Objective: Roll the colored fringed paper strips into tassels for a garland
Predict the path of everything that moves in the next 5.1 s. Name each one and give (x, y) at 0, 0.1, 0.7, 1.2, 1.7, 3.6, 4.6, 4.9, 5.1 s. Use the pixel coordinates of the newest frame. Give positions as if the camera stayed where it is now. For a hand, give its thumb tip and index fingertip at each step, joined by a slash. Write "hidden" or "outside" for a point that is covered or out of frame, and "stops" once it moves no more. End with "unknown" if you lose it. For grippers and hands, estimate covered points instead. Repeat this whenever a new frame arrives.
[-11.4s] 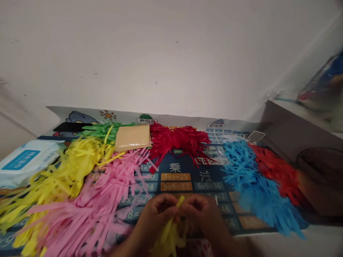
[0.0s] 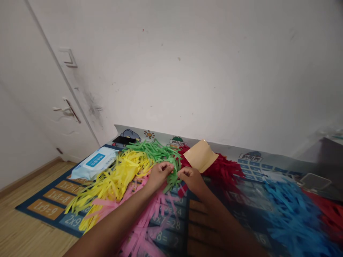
green fringed paper sheet: hidden hidden hidden hidden hidden (247, 153) (203, 216) (206, 223) (211, 228)
left hand: (175, 165)/(172, 172) (174, 165)/(172, 172) (178, 168)/(176, 174) (182, 175)/(177, 175) (177, 171)/(176, 174) (140, 138)/(137, 136) (158, 201)/(161, 201) outside/(199, 236) (202, 251)/(213, 237)
right hand: (180, 174)/(179, 179) (180, 174)/(179, 178) (179, 170)/(178, 173) (181, 169)/(180, 173) (178, 174)/(179, 174) (257, 142)/(256, 148) (211, 239)/(202, 239) (204, 246)/(199, 245) (214, 255)/(209, 252)

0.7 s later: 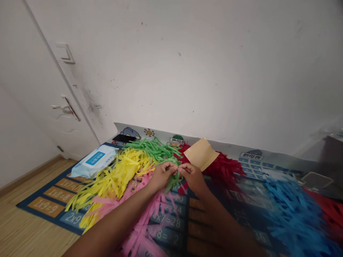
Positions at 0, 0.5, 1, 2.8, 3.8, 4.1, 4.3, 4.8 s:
green fringed paper sheet: hidden hidden hidden (249, 151) (204, 214) (206, 221) (211, 226) (211, 230)
left hand: (178, 167)/(176, 172) (182, 174)/(177, 173) (177, 170)/(176, 172) (139, 136)/(136, 134) (158, 200)/(161, 200) outside/(199, 234) (201, 248)/(213, 235) outside/(211, 242)
right hand: (179, 168)/(178, 171) (182, 168)/(181, 172) (178, 172)/(180, 172) (259, 140)/(258, 147) (211, 237)/(202, 237) (204, 244)/(199, 243) (214, 252)/(209, 250) outside/(214, 249)

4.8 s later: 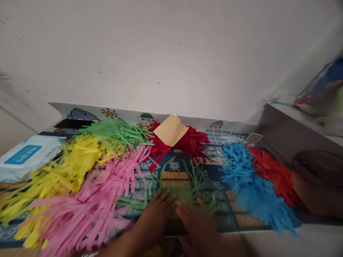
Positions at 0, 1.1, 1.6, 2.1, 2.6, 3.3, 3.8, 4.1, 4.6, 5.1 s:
left hand: (163, 220)/(178, 203) (164, 205)/(168, 205) (173, 217)/(175, 212) (166, 191)/(165, 196) (167, 189)/(164, 190) (173, 207)/(170, 204) (169, 197)/(172, 197) (164, 191)/(168, 193) (164, 186)/(162, 191) (168, 193)/(169, 194)
right hand: (193, 224)/(179, 208) (189, 203)/(187, 209) (188, 212)/(184, 214) (187, 188)/(187, 195) (187, 187)/(187, 194) (187, 203)/(180, 201) (183, 199)/(180, 190) (185, 191)/(186, 193) (185, 187)/(187, 190) (184, 192)/(183, 194)

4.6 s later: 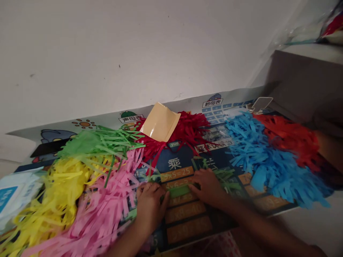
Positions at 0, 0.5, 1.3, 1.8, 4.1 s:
green fringed paper sheet: (178, 191) (179, 190) (179, 187) (181, 188) (188, 220)
left hand: (166, 191)/(165, 196) (172, 198)/(173, 199) (165, 190)/(166, 193) (166, 193)/(174, 193) (183, 233)/(189, 223)
right hand: (190, 184)/(193, 186) (189, 192)/(189, 193) (194, 183)/(197, 185) (192, 184)/(190, 184) (188, 235)/(189, 223)

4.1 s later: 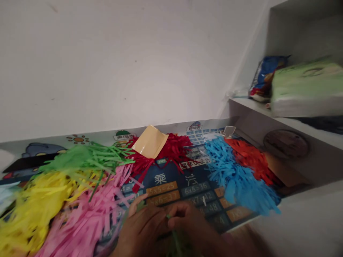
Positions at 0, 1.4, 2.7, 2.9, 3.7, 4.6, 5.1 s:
green fringed paper sheet: (168, 217) (156, 235) hidden (147, 212) (149, 234) outside hidden
left hand: (164, 223)/(169, 217) (163, 208)/(164, 212) unknown
right hand: (168, 228)/(169, 224) (200, 168)/(196, 169) (165, 228)/(167, 224) (169, 229)/(172, 228) (178, 256)/outside outside outside

